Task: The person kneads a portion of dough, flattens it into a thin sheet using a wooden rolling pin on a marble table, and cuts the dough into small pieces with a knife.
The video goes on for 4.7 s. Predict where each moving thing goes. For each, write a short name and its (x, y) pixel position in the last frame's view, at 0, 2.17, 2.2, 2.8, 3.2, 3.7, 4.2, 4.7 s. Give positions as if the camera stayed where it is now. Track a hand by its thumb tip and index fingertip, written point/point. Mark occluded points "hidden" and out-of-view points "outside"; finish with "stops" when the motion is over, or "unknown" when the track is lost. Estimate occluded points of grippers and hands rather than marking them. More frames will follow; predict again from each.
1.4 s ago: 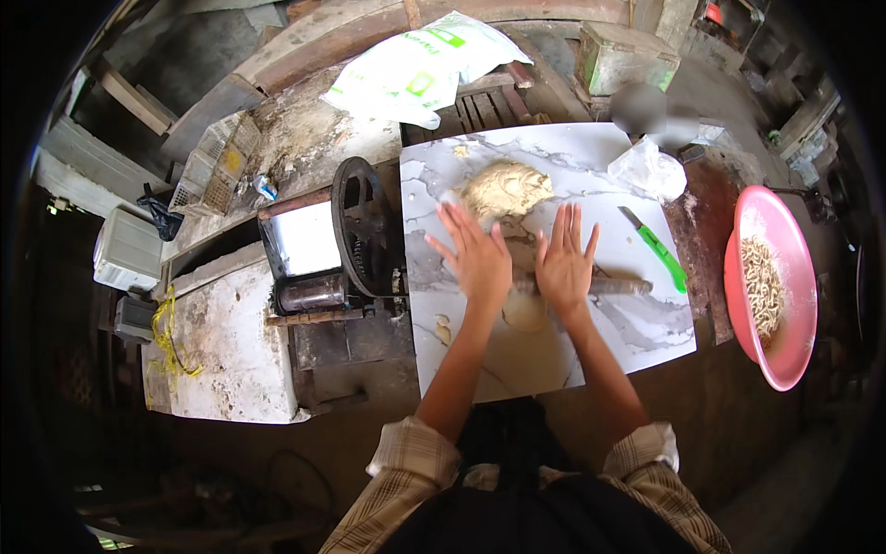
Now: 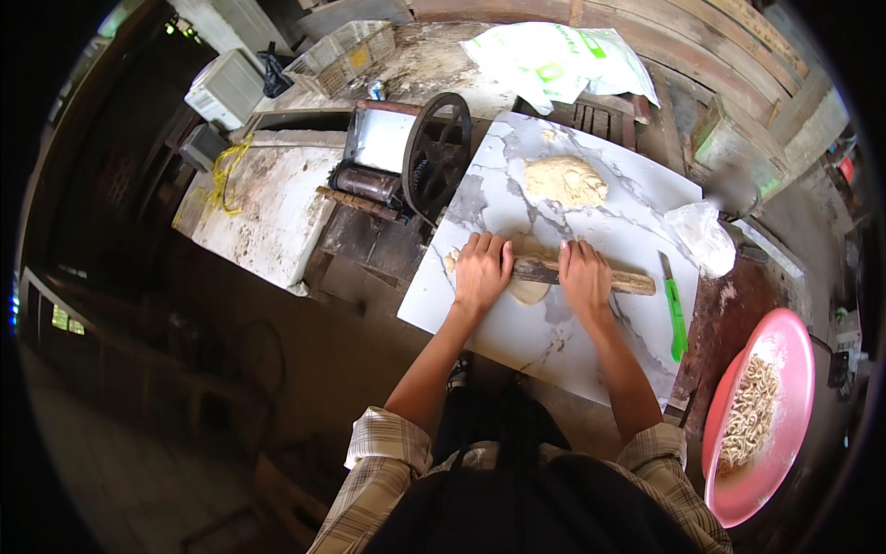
wooden rolling pin: (556, 274) (553, 277) (551, 290) (551, 297) (561, 270) (559, 281) (565, 281) (560, 290)
left hand: (506, 245)/(501, 250) (521, 240)/(503, 207) (519, 251)/(502, 217) (521, 258)/(505, 217) (541, 214)/(532, 187) (525, 239)/(518, 242) (532, 206)/(523, 224) (532, 228)/(522, 238)
right hand: (562, 246)/(568, 257) (554, 259)/(578, 230) (552, 271)/(576, 243) (549, 279)/(583, 253) (576, 235)/(597, 219) (578, 264)/(586, 275) (589, 238)/(597, 244) (565, 263)/(571, 273)

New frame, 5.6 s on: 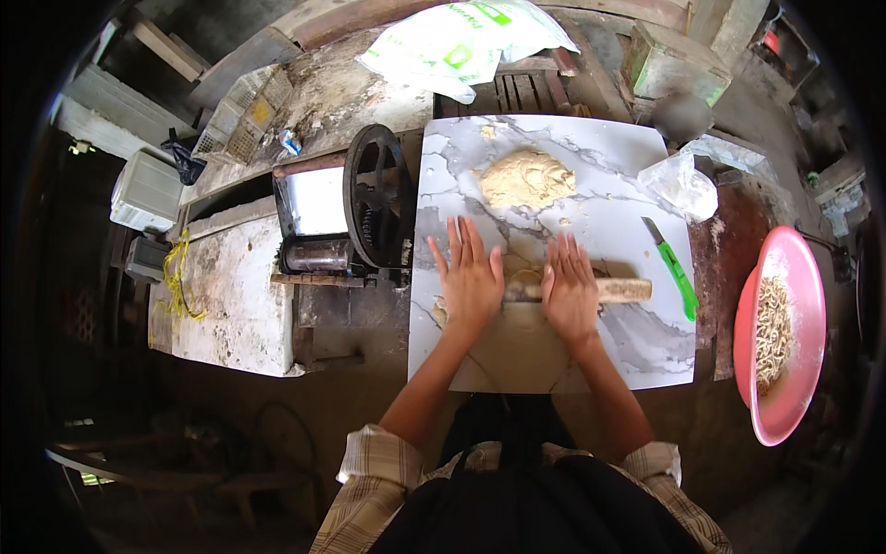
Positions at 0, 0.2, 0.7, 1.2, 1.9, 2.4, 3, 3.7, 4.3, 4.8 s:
wooden rolling pin: (548, 291) (548, 271) (549, 275) (546, 283) (548, 308) (549, 311) (543, 316) (558, 299) (556, 305) (557, 327)
left hand: (496, 249)/(466, 220) (490, 210)/(456, 185) (489, 228)/(459, 202) (490, 240)/(465, 208) (495, 288)/(481, 258) (498, 292)/(483, 262) (507, 308)/(500, 279) (511, 272)/(509, 258) (490, 266)/(461, 228) (501, 323)/(494, 313)
right hand: (549, 268)/(555, 240) (546, 232)/(554, 205) (552, 239)/(560, 215) (547, 255)/(550, 232) (548, 299)/(550, 274) (550, 303)/(554, 276) (533, 323)/(544, 289) (551, 269)/(562, 268) (553, 273)/(560, 247) (556, 345)/(555, 312)

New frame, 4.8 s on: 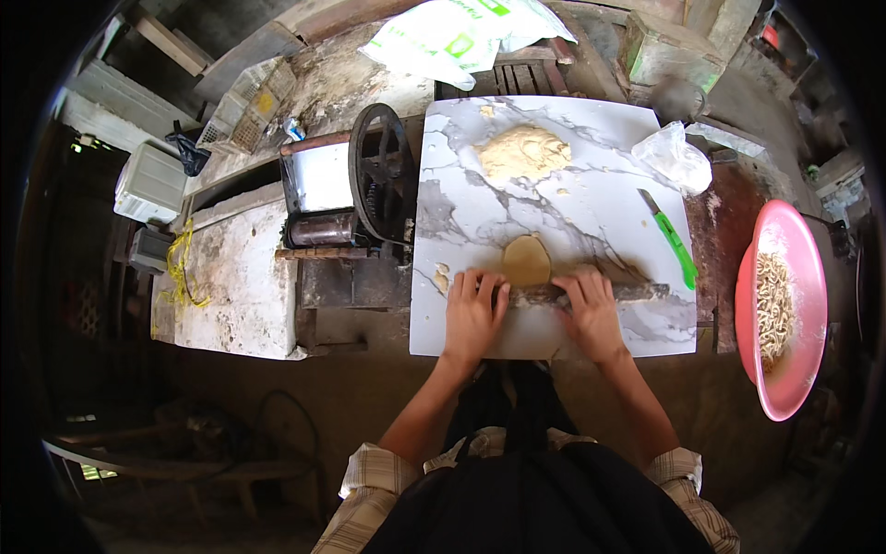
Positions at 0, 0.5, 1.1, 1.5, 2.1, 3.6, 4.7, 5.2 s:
wooden rolling pin: (559, 294) (555, 273) (561, 274) (564, 308) (549, 286) (556, 243) (555, 243) (556, 256)
left hand: (503, 290)/(497, 280) (507, 249)/(499, 244) (504, 221)/(473, 195) (512, 297)/(491, 264) (500, 260)/(492, 242) (487, 182)/(457, 151) (482, 186)/(446, 162) (486, 219)/(456, 192)
right hand: (558, 314)/(556, 278) (562, 248)/(568, 236) (555, 232)/(564, 213) (557, 304)/(567, 270) (543, 281)/(553, 266) (567, 184)/(597, 161) (573, 192)/(599, 171) (570, 221)/(584, 195)

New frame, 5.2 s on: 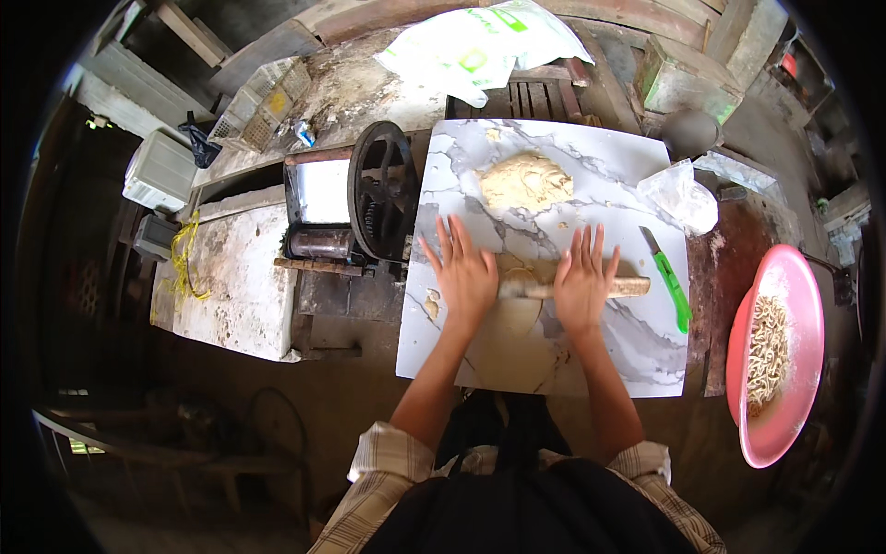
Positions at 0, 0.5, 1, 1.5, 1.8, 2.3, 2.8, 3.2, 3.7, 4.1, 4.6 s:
wooden rolling pin: (548, 289) (541, 307) (538, 268) (544, 276) (544, 280) (540, 277) (533, 292) (531, 282) (535, 285) (535, 293) (541, 290)
left hand: (481, 247)/(453, 218) (484, 300)/(482, 292) (482, 222)/(469, 215) (480, 231)/(451, 210) (477, 246)/(458, 225) (485, 241)/(468, 220) (480, 290)/(469, 288) (463, 244)/(425, 230) (466, 245)/(437, 220) (476, 280)/(469, 283) (490, 242)/(467, 231)
right hand: (566, 254)/(583, 229) (548, 317)/(564, 285) (529, 246)/(541, 244) (549, 238)/(556, 247) (547, 255)/(556, 261) (539, 246)/(547, 247) (542, 307)/(543, 277) (535, 241)/(544, 233) (538, 247)/(542, 225) (542, 302)/(539, 279) (531, 243)/(543, 241)

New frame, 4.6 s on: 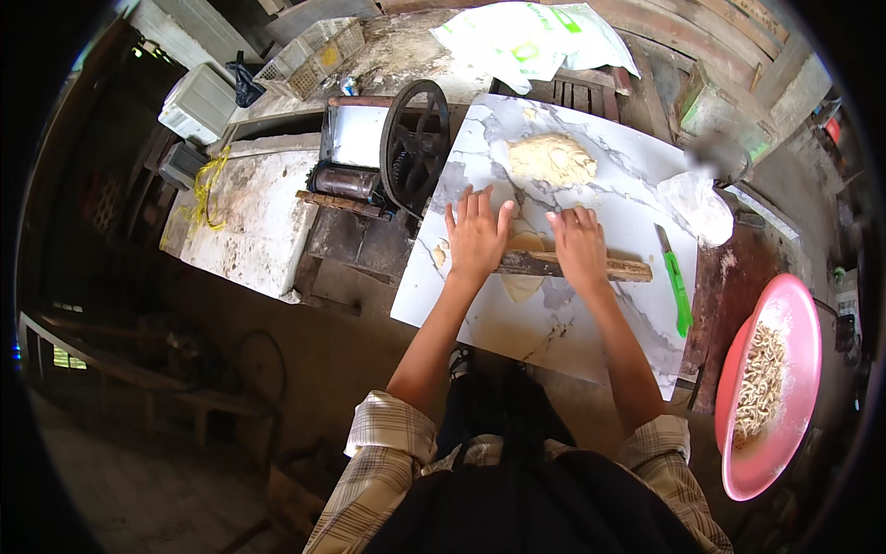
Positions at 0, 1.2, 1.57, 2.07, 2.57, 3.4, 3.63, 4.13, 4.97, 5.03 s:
wooden rolling pin: (551, 265) (552, 265) (544, 288) (542, 289) (552, 259) (543, 285) (565, 253) (537, 289) (644, 250) (642, 251)
left hand: (511, 207)/(491, 194) (507, 201)/(486, 172) (499, 252)/(489, 217) (500, 246)/(483, 207) (518, 189)/(499, 152) (505, 259)/(500, 213) (535, 183)/(520, 141) (495, 266)/(498, 222) (642, 275)/(656, 259) (644, 274)/(656, 258)
right hand: (549, 217)/(561, 220) (549, 222)/(570, 203) (549, 269)/(571, 239) (551, 269)/(582, 246) (571, 221)/(608, 208) (541, 274)/(578, 256) (577, 209)/(613, 200) (525, 302)/(548, 265) (645, 287)/(655, 277) (653, 284)/(665, 273)

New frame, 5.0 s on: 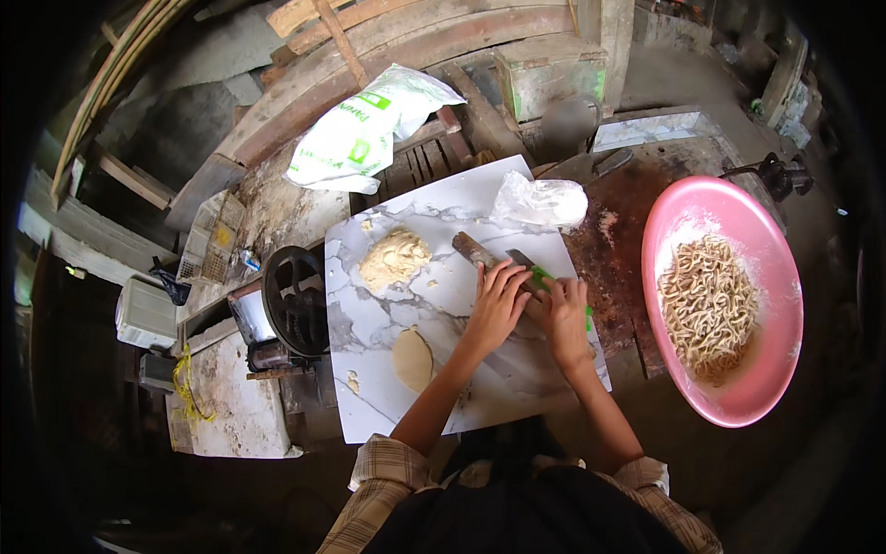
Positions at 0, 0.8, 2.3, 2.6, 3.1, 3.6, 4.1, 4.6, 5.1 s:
green-handled knife: (551, 287) (521, 278) (440, 333) (466, 330) (473, 307) (470, 320) (470, 320) (470, 320) (463, 333)
small dough offcut: hidden hidden hidden hidden hidden (430, 321) (421, 256) (438, 263) hidden
left hand: (528, 295)/(530, 274) (507, 275)/(481, 232) (419, 372)/(408, 345) (420, 373)/(408, 347) (416, 336)/(407, 326) (426, 322)/(417, 316) (413, 260)/(404, 258) (418, 273)/(411, 265) (433, 340)/(435, 332)
right hand: (541, 297)/(547, 281) (520, 279)/(532, 275) (451, 336)/(415, 333) (477, 331)/(442, 329) (491, 302)/(465, 279) (439, 330)/(429, 312) (423, 260)/(438, 252) (446, 270)/(473, 257) (486, 333)/(486, 313)

